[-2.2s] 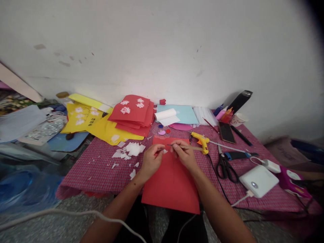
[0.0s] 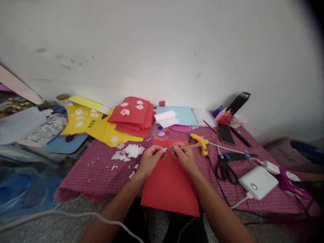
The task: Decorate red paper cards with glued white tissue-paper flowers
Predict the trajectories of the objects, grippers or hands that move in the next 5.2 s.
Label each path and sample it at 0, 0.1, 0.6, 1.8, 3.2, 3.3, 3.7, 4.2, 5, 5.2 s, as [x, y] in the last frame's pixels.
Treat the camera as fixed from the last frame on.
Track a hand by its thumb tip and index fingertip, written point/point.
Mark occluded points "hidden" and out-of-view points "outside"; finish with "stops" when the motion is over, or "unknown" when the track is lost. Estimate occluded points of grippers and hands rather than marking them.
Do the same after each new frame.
wooden pen-like stick tool: [185, 147] [185, 147] [186, 147] [185, 148] [182, 148] [181, 148] [179, 145] [178, 145] stops
right hand: [175, 146]/[173, 150] [175, 146]/[173, 150] [176, 146]/[174, 149] [174, 147]/[173, 152] [169, 149]/[170, 152] [168, 150]/[169, 152] [168, 148]/[168, 153] [168, 148]/[169, 151] [169, 147]/[170, 150] [171, 146]/[170, 151]

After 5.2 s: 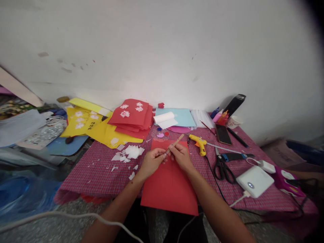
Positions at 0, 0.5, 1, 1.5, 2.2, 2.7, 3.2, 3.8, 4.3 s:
wooden pen-like stick tool: [175, 143] [184, 141] [181, 142] [179, 143] [178, 143] [178, 144] [179, 147] [176, 148] [175, 148]
small white tissue piece: [166, 153] [157, 152] stops
small white tissue piece: hidden hidden hidden hidden hidden [125, 152] [151, 156] [160, 157] [160, 157]
left hand: [166, 155]/[167, 153] [152, 144]/[151, 143] [157, 148]/[161, 144] [132, 154]/[133, 152] [126, 155]/[129, 151] [126, 149]/[127, 152] [151, 155]/[150, 155] [159, 155]/[160, 153] [159, 158]/[160, 154]
right hand: [170, 146]/[170, 152] [179, 141]/[177, 147] [177, 143]/[176, 148] [174, 145]/[174, 151] [173, 146]/[173, 151] [173, 146]/[174, 151] [172, 148]/[170, 149] [168, 150]/[166, 153] [168, 151]/[166, 154]

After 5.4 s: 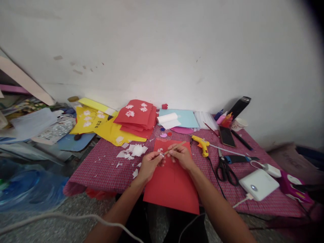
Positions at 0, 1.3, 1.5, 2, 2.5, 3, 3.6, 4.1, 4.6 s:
wooden pen-like stick tool: [175, 147] [175, 149] [175, 149] [176, 149] [178, 147] [182, 145] stops
small white tissue piece: hidden hidden hidden hidden hidden hidden hidden [124, 148] [149, 161]
left hand: [163, 156]/[163, 156] [163, 157]/[165, 157] [164, 158]/[166, 158] [165, 158]/[165, 159] [163, 158]/[164, 158] [164, 157]/[168, 154] [118, 153]/[119, 148] [123, 149]/[123, 152] [148, 160]/[147, 164]
right hand: [170, 151]/[169, 151] [167, 152]/[168, 155] [167, 153]/[169, 156] [169, 151]/[171, 154] [172, 149]/[174, 152] [176, 145]/[178, 148] stops

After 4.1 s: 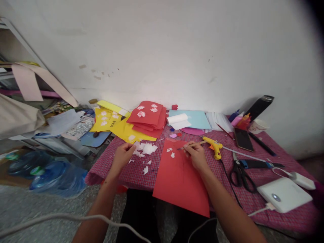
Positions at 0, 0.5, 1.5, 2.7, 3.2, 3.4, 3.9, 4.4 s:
small white tissue piece: [136, 145] [159, 158] [138, 145] [160, 149] [173, 150] stops
left hand: [135, 146]/[135, 149] [158, 157]/[157, 161] [141, 146]/[140, 147] [160, 149]/[158, 145] [173, 150]/[173, 149] [173, 150]/[173, 149] [173, 150]/[174, 150] [175, 153]/[175, 150]

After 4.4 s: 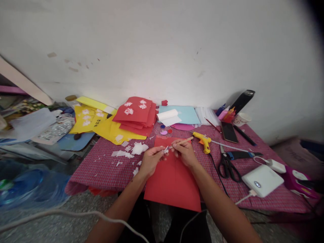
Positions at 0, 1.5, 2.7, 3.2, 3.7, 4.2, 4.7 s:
small white tissue piece: [166, 150] [166, 152] [158, 153] [163, 156] [163, 156] [163, 156] hidden
small white tissue piece: hidden hidden hidden hidden hidden [135, 148] [160, 152]
left hand: [165, 151]/[166, 148] [166, 153]/[168, 152] [157, 155]/[160, 153] [161, 159]/[166, 156] [135, 150]/[136, 151] [134, 147]/[136, 148] [160, 152]/[160, 150]

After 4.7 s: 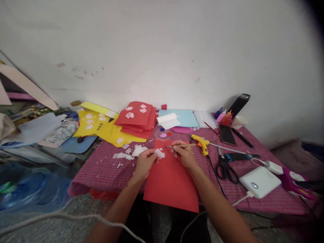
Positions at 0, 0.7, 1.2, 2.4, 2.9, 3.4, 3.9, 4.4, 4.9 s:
wooden pen-like stick tool: [181, 146] [176, 147] [176, 147] [173, 147] [173, 147] [173, 147] [173, 147] [174, 148] [179, 144]
small white tissue piece: [159, 153] [162, 156] [163, 156] [164, 154] [164, 154] [165, 155] [163, 155] [163, 155] [164, 159]
left hand: [159, 154]/[159, 152] [161, 156]/[162, 153] [162, 155]/[162, 152] [163, 157]/[165, 154] [163, 157]/[166, 155] [163, 158]/[166, 156] [163, 159]/[166, 157] [163, 159]/[165, 159] [161, 164]/[165, 160]
right hand: [174, 146]/[173, 146] [168, 150]/[167, 152] [169, 149]/[168, 150] [167, 151]/[167, 151] [168, 151]/[166, 151] [167, 151]/[166, 151] [166, 152]/[167, 155] [167, 152]/[168, 155] [172, 146]/[174, 149]

